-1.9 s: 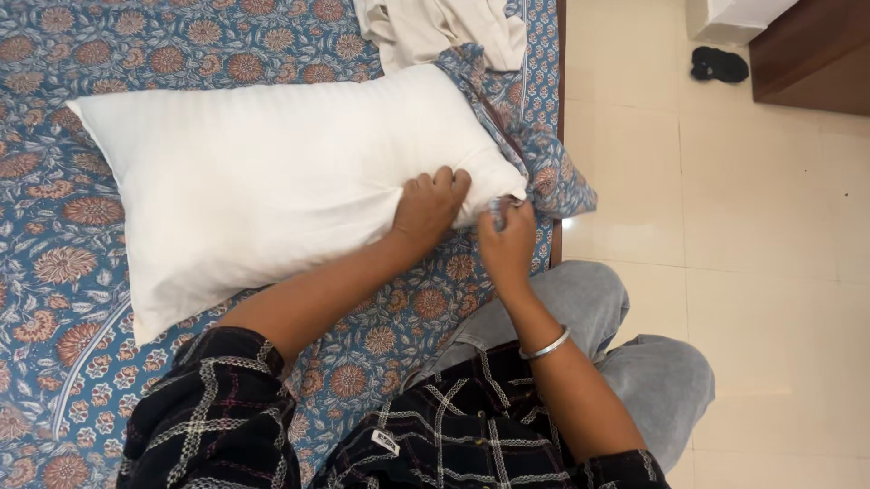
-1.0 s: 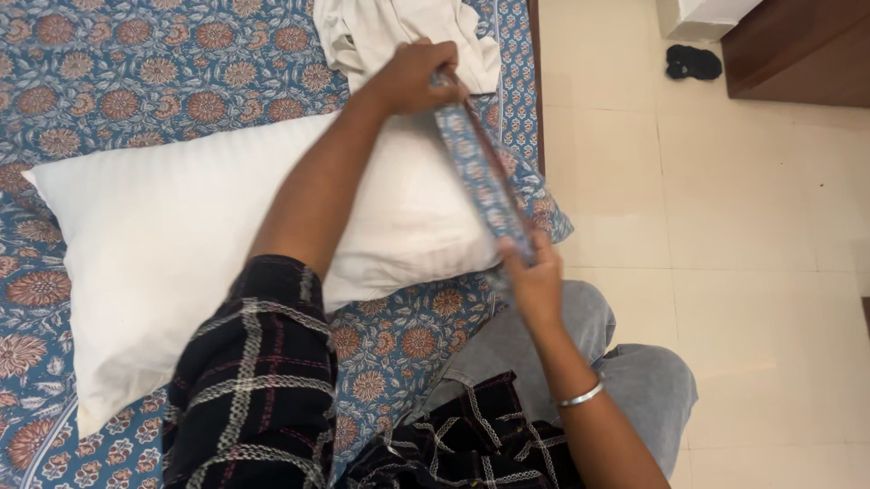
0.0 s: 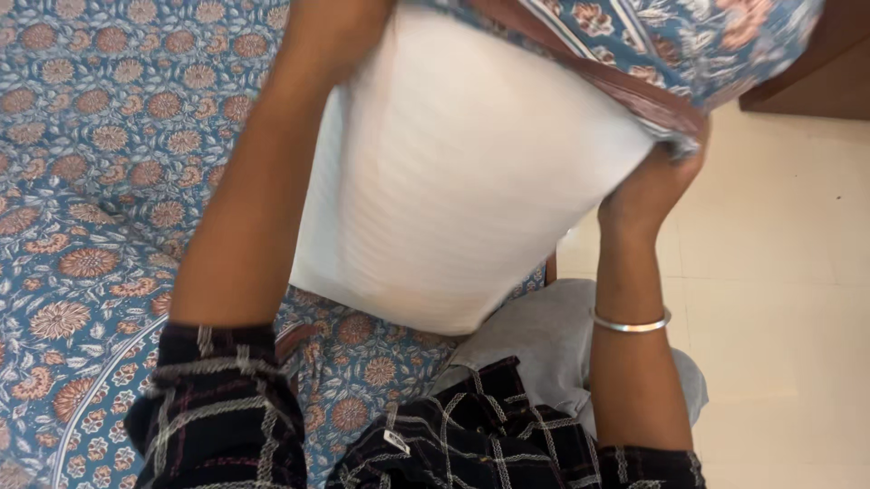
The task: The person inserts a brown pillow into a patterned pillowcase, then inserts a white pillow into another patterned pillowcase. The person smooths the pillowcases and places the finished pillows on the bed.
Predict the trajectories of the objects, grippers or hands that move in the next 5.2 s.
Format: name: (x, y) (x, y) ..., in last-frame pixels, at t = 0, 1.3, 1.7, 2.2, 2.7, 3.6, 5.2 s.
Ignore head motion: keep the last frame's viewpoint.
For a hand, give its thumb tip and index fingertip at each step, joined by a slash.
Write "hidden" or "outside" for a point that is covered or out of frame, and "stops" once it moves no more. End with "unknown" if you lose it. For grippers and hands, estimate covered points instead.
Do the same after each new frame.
white pillow: (469, 170) (423, 306) (420, 309) (418, 311) (444, 308) (424, 292) (448, 255)
blue floral pillowcase: (666, 48) (541, 164) (534, 228) (535, 185) (498, 182) (548, 142) (598, 123)
left hand: (383, 9)/outside (236, 15)/(292, 17) (245, 52)/(288, 38) (316, 141)/(344, 145) (320, 180)/(349, 175) (178, 80)/(313, 56) (417, 126)/(384, 103)
right hand: (649, 128)/(663, 101) (686, 156)/(642, 125) (700, 228)/(655, 196) (660, 173)/(624, 153) (637, 145)/(606, 133) (724, 116)/(663, 89) (695, 147)/(684, 115)

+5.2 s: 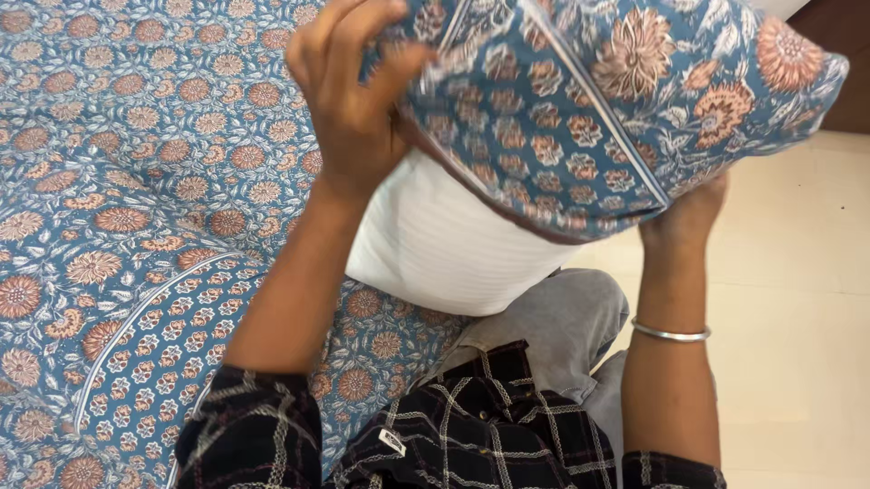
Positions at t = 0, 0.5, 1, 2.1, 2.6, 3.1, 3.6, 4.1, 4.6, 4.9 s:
white pillow: (462, 231) (474, 175) (480, 151) (478, 188) (472, 196) (471, 220) (444, 172) (461, 212) (436, 219) (434, 191)
blue floral pillowcase: (612, 102) (677, 77) (658, 45) (613, 67) (602, 75) (532, 100) (561, 57) (510, 97) (466, 100) (505, 103)
right hand: (706, 131)/(696, 102) (595, 162)/(723, 104) (735, 93)/(754, 72) (687, 127)/(658, 95) (674, 146)/(649, 112) (607, 166)/(621, 170) (593, 158)/(600, 146) (575, 158)/(584, 147) (507, 184)/(530, 149) (514, 179)/(528, 158)

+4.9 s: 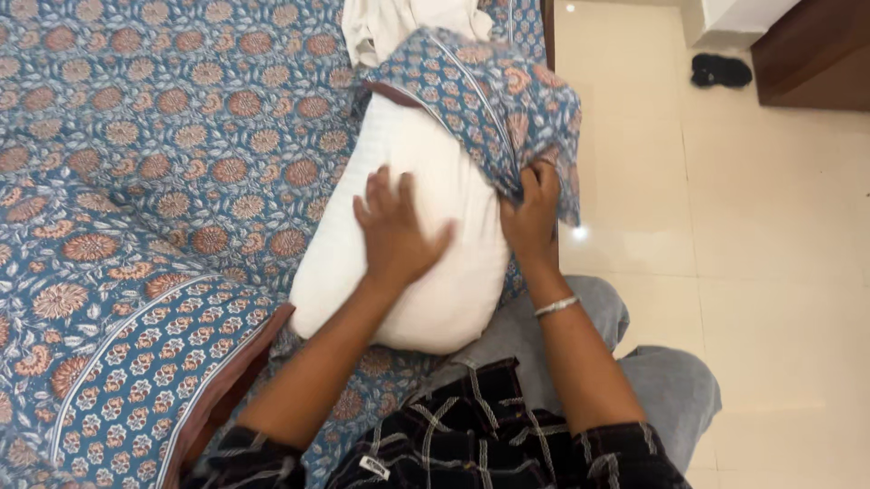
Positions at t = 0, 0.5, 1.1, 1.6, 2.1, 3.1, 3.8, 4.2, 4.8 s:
white pillow: (421, 204) (414, 195) (423, 206) (397, 209) (386, 211) (366, 208) (372, 206) (380, 210) (394, 190)
blue floral pillowcase: (496, 109) (510, 103) (516, 104) (513, 73) (507, 121) (526, 130) (497, 136) (518, 144) (487, 102)
left hand: (442, 217)/(406, 174) (454, 146)/(441, 126) (415, 165)/(358, 136) (415, 169)/(392, 104) (465, 184)/(464, 171) (476, 186)/(477, 178) (514, 185)/(529, 160) (374, 254)/(370, 178) (306, 147)/(307, 144)
right hand: (506, 189)/(521, 168) (498, 204)/(505, 191) (481, 155)/(507, 125) (495, 111)/(540, 79) (468, 162)/(458, 129) (513, 154)/(509, 127) (472, 175)/(465, 151) (452, 174)/(448, 148) (506, 210)/(542, 174)

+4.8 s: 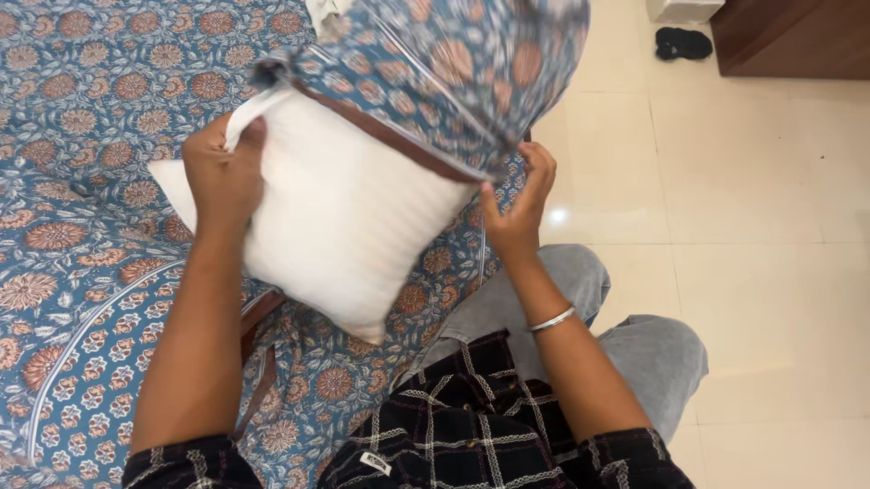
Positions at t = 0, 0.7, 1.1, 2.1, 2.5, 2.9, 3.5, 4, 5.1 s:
white pillow: (367, 170) (375, 170) (339, 179) (366, 168) (391, 126) (349, 175) (409, 169) (442, 170) (417, 202)
blue floral pillowcase: (455, 75) (438, 66) (435, 95) (471, 106) (511, 122) (470, 120) (440, 66) (444, 74) (408, 90)
left hand: (273, 127)/(274, 124) (447, 242)/(446, 173) (421, 175)/(419, 146) (403, 218)/(419, 222) (426, 208)/(421, 213) (276, 178)/(265, 186) (324, 87)/(331, 80) (349, 130)/(348, 132) (357, 211)/(339, 189)
right hand: (480, 184)/(513, 146) (505, 150)/(503, 134) (439, 199)/(431, 184) (460, 191)/(472, 159) (459, 182)/(489, 156) (451, 223)/(442, 205) (457, 190)/(470, 145) (360, 202)/(364, 141) (484, 180)/(483, 161)

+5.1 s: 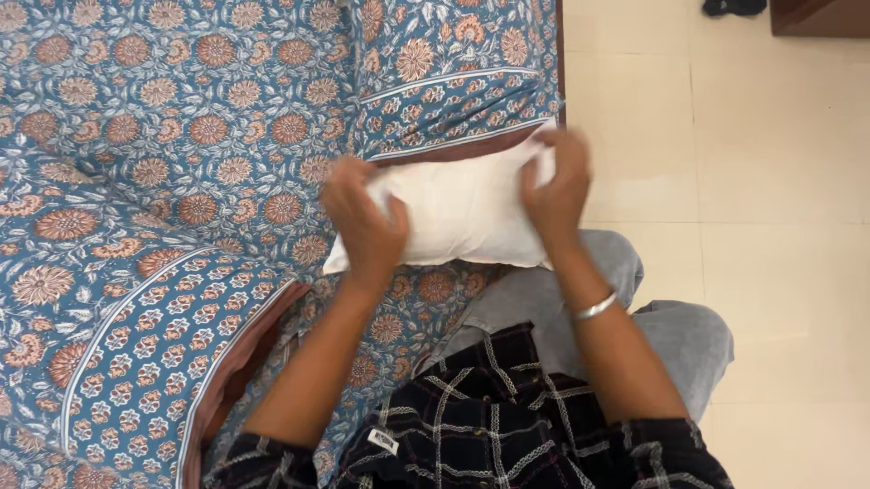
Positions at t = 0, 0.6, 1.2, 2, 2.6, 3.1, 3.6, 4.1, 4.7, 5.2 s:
white pillow: (459, 190) (441, 199) (381, 178) (436, 220) (460, 203) (520, 206) (440, 203) (450, 214) (336, 153) (325, 159)
blue floral pillowcase: (455, 68) (466, 56) (438, 69) (459, 94) (469, 83) (465, 81) (460, 72) (458, 70) (366, 47) (351, 44)
left hand: (396, 198)/(379, 175) (521, 209)/(529, 191) (467, 131)/(467, 110) (391, 195)/(380, 177) (350, 142)/(364, 113) (406, 206)/(412, 192) (365, 188)/(347, 158) (506, 222)/(501, 225) (306, 171)/(328, 151) (307, 201)/(330, 203)
right hand: (530, 167)/(531, 147) (556, 108)/(551, 108) (488, 185)/(483, 201) (514, 182)/(524, 166) (395, 214)/(381, 170) (397, 170)/(399, 137) (486, 187)/(497, 154) (549, 122)/(542, 101) (477, 141)/(487, 125) (431, 115)/(442, 84)

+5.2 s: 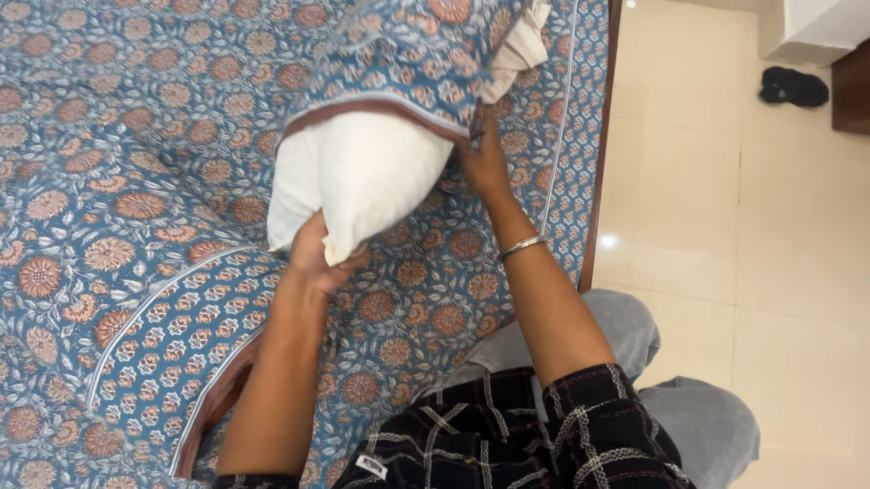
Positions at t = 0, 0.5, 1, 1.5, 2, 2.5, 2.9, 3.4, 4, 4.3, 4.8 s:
white pillow: (360, 163) (406, 173) (377, 177) (367, 157) (341, 158) (349, 196) (380, 191) (343, 138) (402, 150) (402, 145) (418, 127)
blue floral pillowcase: (401, 61) (445, 40) (414, 62) (418, 75) (414, 123) (411, 132) (420, 100) (423, 140) (448, 92) (459, 94) (490, 80)
left hand: (338, 200)/(358, 205) (399, 247)/(419, 268) (338, 248)/(310, 205) (424, 237)/(440, 166) (419, 212)/(410, 163) (316, 199)/(273, 177) (355, 207)/(294, 190) (360, 167)/(369, 165) (312, 147)/(332, 125) (337, 151)/(358, 126) (387, 135)/(349, 110)
right hand: (467, 136)/(482, 108) (470, 104)/(469, 95) (444, 174)/(451, 140) (417, 157)/(423, 160) (394, 231)/(404, 211) (451, 263)/(459, 201) (515, 218)/(521, 202) (450, 284)/(451, 248) (578, 201)/(580, 200) (505, 253)/(532, 235) (514, 226)/(525, 240)

